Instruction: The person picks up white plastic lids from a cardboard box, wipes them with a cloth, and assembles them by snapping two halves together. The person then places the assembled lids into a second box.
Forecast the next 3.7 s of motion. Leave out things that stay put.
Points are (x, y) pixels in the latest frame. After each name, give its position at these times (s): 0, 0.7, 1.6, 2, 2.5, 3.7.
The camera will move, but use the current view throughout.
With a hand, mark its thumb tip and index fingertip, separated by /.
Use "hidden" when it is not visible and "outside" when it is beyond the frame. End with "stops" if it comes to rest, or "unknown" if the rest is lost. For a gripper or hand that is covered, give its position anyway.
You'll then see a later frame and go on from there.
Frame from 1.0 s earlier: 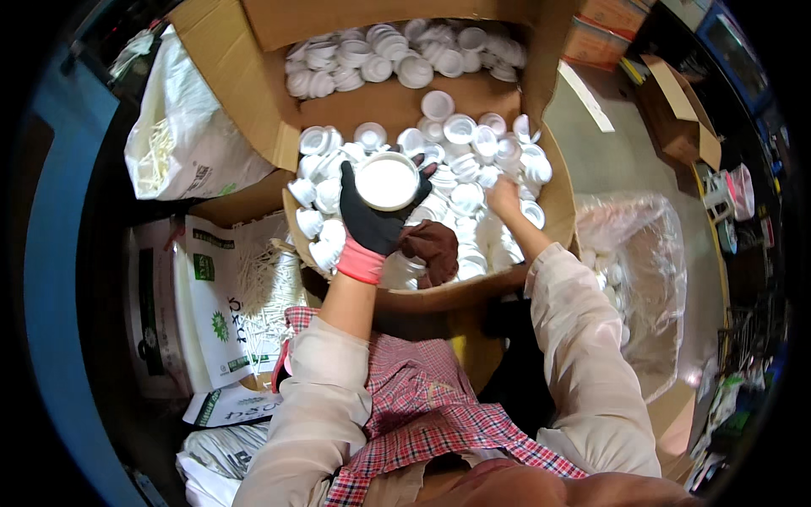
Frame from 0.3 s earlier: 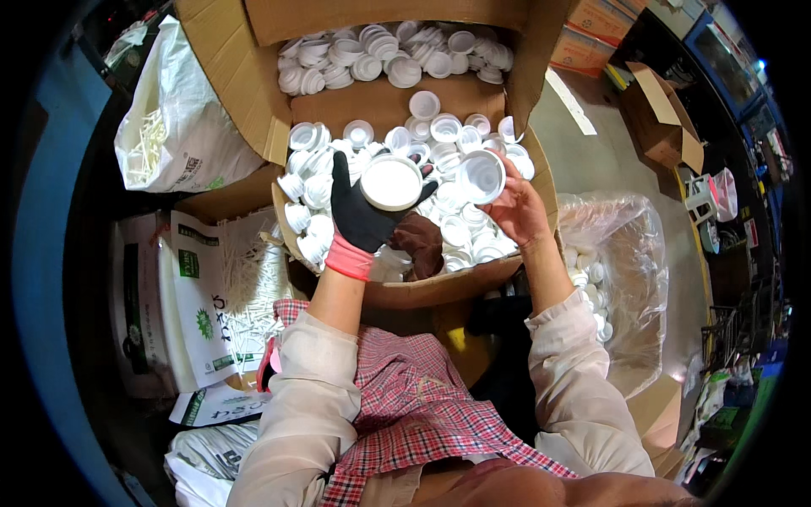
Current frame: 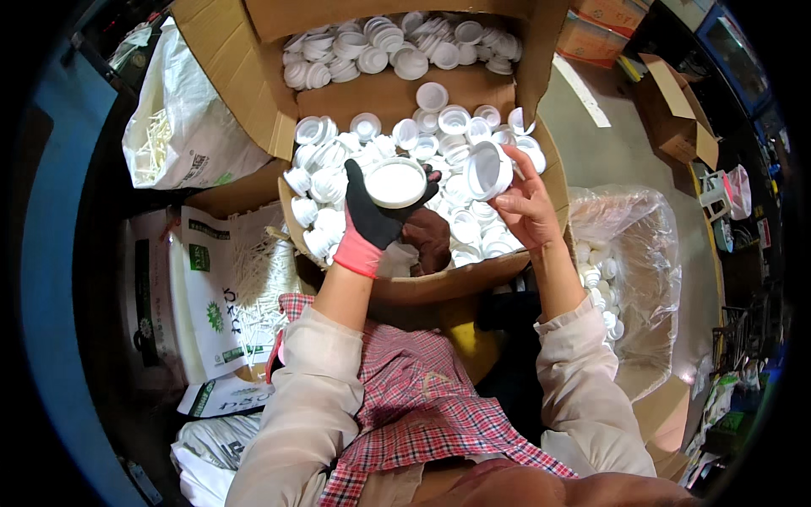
white plastic lid ring half: (395, 183) (426, 187) (428, 189) (455, 189) (447, 188) hidden
white domed plastic lid half: (488, 171) (449, 194) (440, 193) (457, 199) (449, 193) hidden
left hand: (343, 159)/(411, 154) (453, 208)/(433, 160) (452, 204)/(440, 156) (453, 209)/(449, 177) (414, 176)/(436, 183) (395, 186)/(396, 182)
right hand: (500, 203)/(500, 146) (448, 226)/(462, 171) (448, 230)/(453, 178) (466, 220)/(466, 173) (501, 170)/(475, 167) (593, 300)/(594, 298)

